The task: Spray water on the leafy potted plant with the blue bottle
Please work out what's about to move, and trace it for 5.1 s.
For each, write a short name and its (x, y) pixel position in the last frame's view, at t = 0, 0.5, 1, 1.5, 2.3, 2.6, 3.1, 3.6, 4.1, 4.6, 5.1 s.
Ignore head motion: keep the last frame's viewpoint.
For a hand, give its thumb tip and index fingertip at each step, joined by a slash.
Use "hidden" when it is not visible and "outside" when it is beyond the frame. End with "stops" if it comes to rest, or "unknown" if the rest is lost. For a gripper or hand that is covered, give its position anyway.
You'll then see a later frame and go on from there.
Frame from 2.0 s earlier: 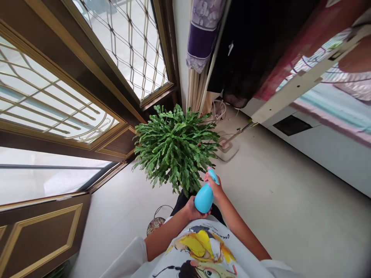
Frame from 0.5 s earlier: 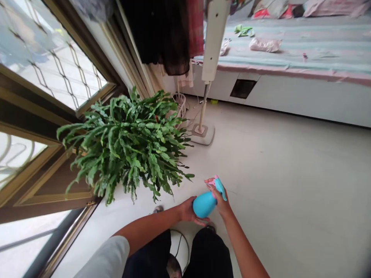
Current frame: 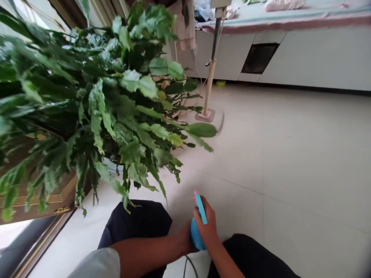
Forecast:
blue spray bottle: (198, 229) (202, 216) (214, 201) (212, 213) (229, 175) (224, 182) (188, 277) outside outside outside (133, 277)
left hand: (198, 216)/(207, 219) (198, 204)/(206, 210) (199, 198)/(206, 207) (203, 212)/(209, 214) (216, 181)/(219, 186) (211, 190)/(216, 195) (176, 237)/(188, 240) (148, 262)/(167, 267) (151, 255)/(171, 261) (145, 252)/(164, 251) (136, 253)/(157, 250)
right hand: (196, 209)/(194, 198) (197, 200)/(197, 189) (223, 178)/(220, 176) (210, 191)/(208, 194) (232, 146)/(232, 148) (222, 153)/(222, 157) (180, 241)/(184, 221) outside/(133, 263) (145, 262)/(149, 260) outside/(126, 272) (109, 266)/(113, 266)

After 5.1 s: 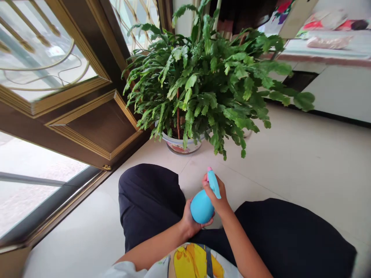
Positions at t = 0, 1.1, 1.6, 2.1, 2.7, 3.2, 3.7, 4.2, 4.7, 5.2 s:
blue spray bottle: (203, 204) (187, 199) (196, 199) (212, 205) (223, 205) (216, 204) (197, 199) (153, 184) (146, 189) (160, 187)
left hand: (195, 196)/(207, 202) (186, 188)/(194, 189) (186, 191)/(196, 193) (234, 207)/(204, 165) (241, 183)/(231, 166) (228, 182)/(225, 172) (200, 178)/(197, 180) (143, 161)/(144, 159) (144, 167)/(142, 168) (159, 166)/(159, 165)
right hand: (204, 181)/(204, 183) (177, 186)/(179, 186) (190, 205)/(195, 175) (205, 209)/(207, 190) (211, 208)/(216, 189) (206, 207)/(214, 187) (192, 204)/(197, 181) (153, 194)/(157, 169) (144, 199)/(151, 179) (157, 195)/(166, 176)

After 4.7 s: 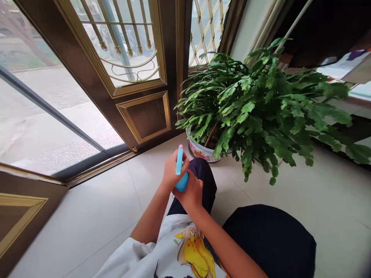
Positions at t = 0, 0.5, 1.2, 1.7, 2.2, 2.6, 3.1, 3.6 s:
blue spray bottle: (181, 177) (193, 180) (209, 190) (239, 208) (246, 205) (258, 214) (230, 201) (208, 194)
left hand: (188, 159)/(186, 159) (202, 163)/(201, 162) (224, 177)/(223, 171) (250, 191)/(250, 190) (281, 191)/(277, 188) (303, 205)/(303, 198) (253, 182)/(249, 178) (219, 173)/(215, 173)
right hand: (175, 184)/(184, 171) (186, 185)/(197, 173) (218, 187)/(208, 184) unknown

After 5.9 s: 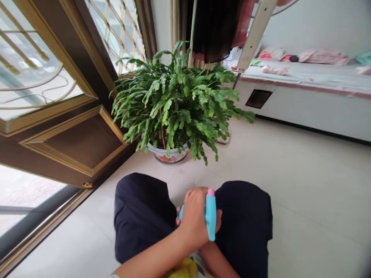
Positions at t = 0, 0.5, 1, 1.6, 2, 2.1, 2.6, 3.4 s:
blue spray bottle: (200, 216) (193, 210) (187, 205) (191, 189) (191, 192) (191, 192) (186, 194) (182, 197)
left hand: (219, 215)/(215, 196) (211, 229)/(194, 186) (197, 215)/(189, 192) (192, 202)/(193, 181) (176, 184)/(199, 191) (177, 185)/(200, 192) (176, 184)/(196, 190) (173, 187)/(189, 190)

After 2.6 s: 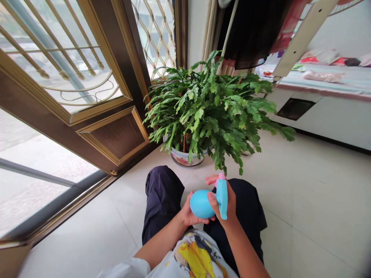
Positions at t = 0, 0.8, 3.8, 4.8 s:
blue spray bottle: (205, 203) (201, 206) (228, 193) (209, 189)
left hand: (194, 190)/(213, 200) (189, 192)/(205, 199) (206, 177)/(218, 175) (193, 175)/(202, 173)
right hand: (208, 191)/(209, 184) (200, 197)/(202, 193) unknown

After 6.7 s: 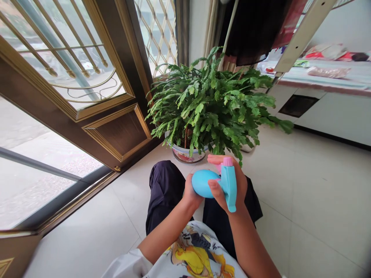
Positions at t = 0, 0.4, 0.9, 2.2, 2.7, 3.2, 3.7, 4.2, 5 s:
blue spray bottle: (210, 184) (210, 183) (209, 181) (210, 187) (205, 196) (210, 192) (217, 184) (213, 185) (213, 189)
right hand: (210, 177)/(211, 164) (213, 175)/(213, 168) (213, 171)/(212, 165) (210, 175)/(210, 164) (203, 182)/(201, 178) (207, 178)/(205, 178) (212, 171)/(209, 172) (208, 169)/(205, 169) (208, 173)/(207, 173)

